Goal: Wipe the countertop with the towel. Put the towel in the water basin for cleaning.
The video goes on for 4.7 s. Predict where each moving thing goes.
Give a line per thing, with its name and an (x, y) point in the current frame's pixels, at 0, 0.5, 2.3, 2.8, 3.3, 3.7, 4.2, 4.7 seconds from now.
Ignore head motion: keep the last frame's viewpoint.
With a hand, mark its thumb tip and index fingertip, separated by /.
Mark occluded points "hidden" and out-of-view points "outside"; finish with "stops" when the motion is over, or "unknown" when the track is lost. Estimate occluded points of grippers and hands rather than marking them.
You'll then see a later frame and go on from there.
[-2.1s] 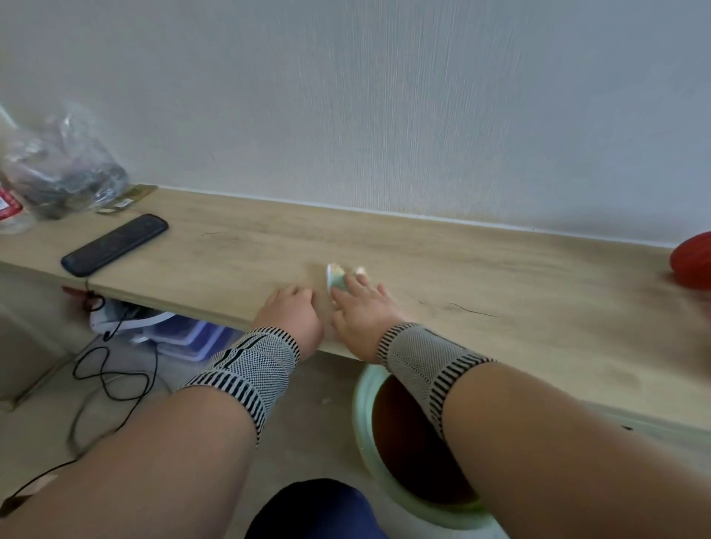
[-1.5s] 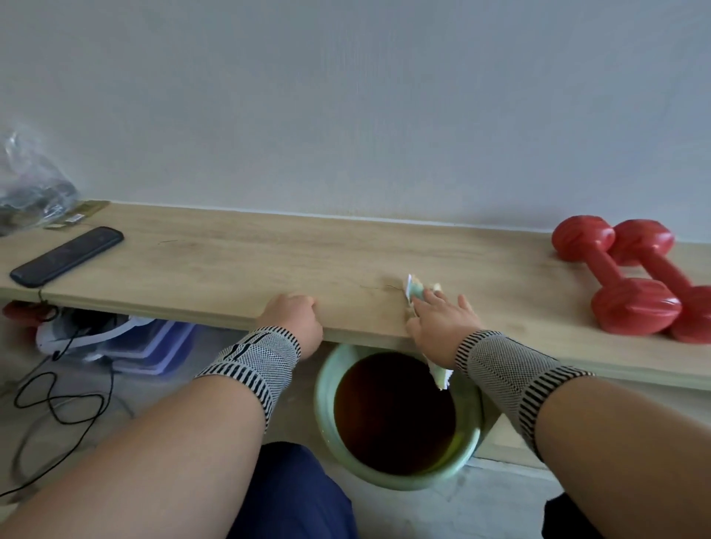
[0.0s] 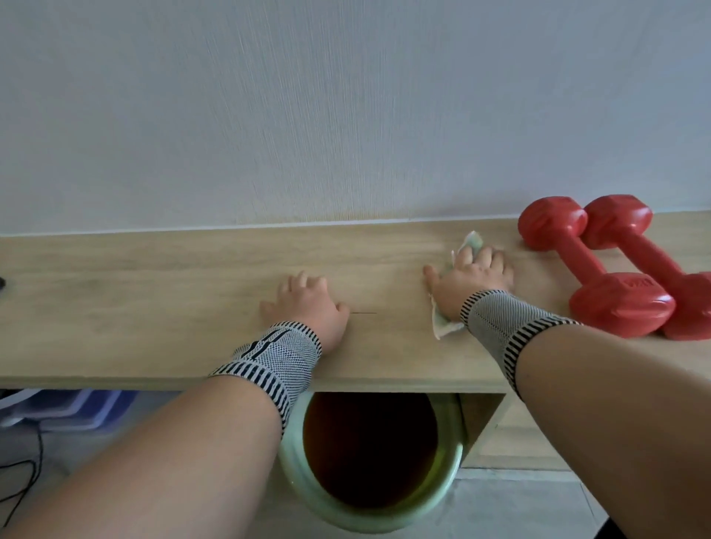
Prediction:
small white and pale green towel: (452, 289) (346, 322) (373, 465) (369, 463) (371, 456) (374, 458) (371, 465) (368, 470)
left hand: (339, 300)/(321, 276) (310, 290)/(311, 298) (364, 434)/(364, 451) (363, 432)/(364, 448) (354, 440)/(354, 449) (368, 419)/(367, 442) (368, 435)/(372, 446) (366, 439)/(369, 447)
right hand: (431, 266)/(475, 248) (347, 311)/(331, 301) (377, 437)/(378, 447) (370, 441)/(372, 449) (378, 453)/(379, 454) (377, 423)/(383, 443) (371, 417)/(376, 443) (355, 416)/(360, 441)

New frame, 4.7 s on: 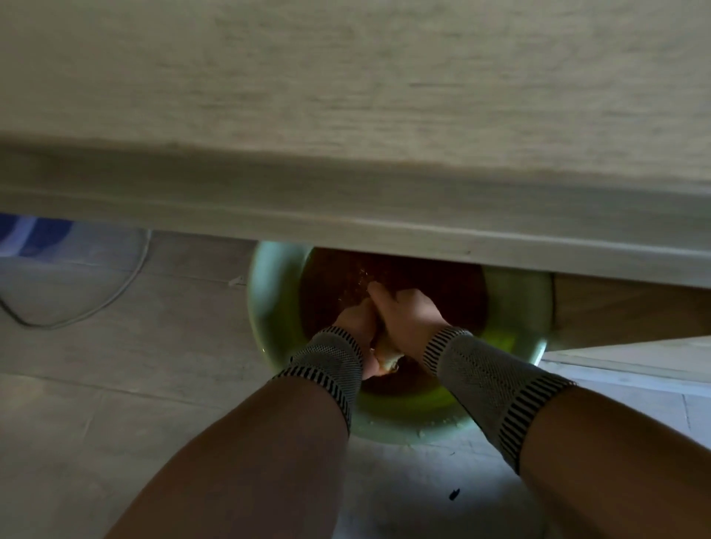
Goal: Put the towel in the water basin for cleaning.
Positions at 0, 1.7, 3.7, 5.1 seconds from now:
left hand: (386, 310)/(388, 319) (398, 301)/(390, 323) (409, 281)/(408, 266) (428, 321)/(425, 332)
right hand: (373, 281)/(377, 314) (403, 314)/(400, 315) (412, 292)/(412, 271) (414, 288)/(387, 202)

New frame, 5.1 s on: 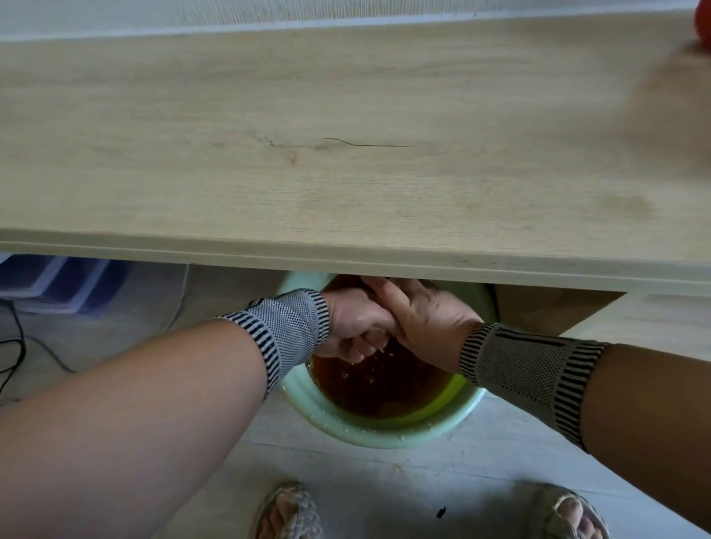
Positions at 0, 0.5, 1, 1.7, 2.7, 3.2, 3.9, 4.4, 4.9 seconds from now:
small white and pale green towel: hidden hidden hidden (390, 324) (410, 333) (402, 376) (437, 396) (462, 388) (475, 401)
left hand: (396, 339)/(389, 339) (391, 327)/(389, 325) (381, 308)/(377, 314) (393, 341)/(382, 310) (375, 300)/(395, 301) (352, 284)/(383, 297) (375, 371)/(380, 349) (438, 415)/(438, 407) (466, 411)/(449, 386)
right hand: (386, 316)/(364, 261) (407, 308)/(407, 313) (385, 327)/(386, 340) (395, 320)/(391, 326) (449, 356)/(446, 362) (408, 396)/(411, 391) (486, 364)/(506, 377) (495, 369)/(495, 369) (507, 384)/(506, 379)

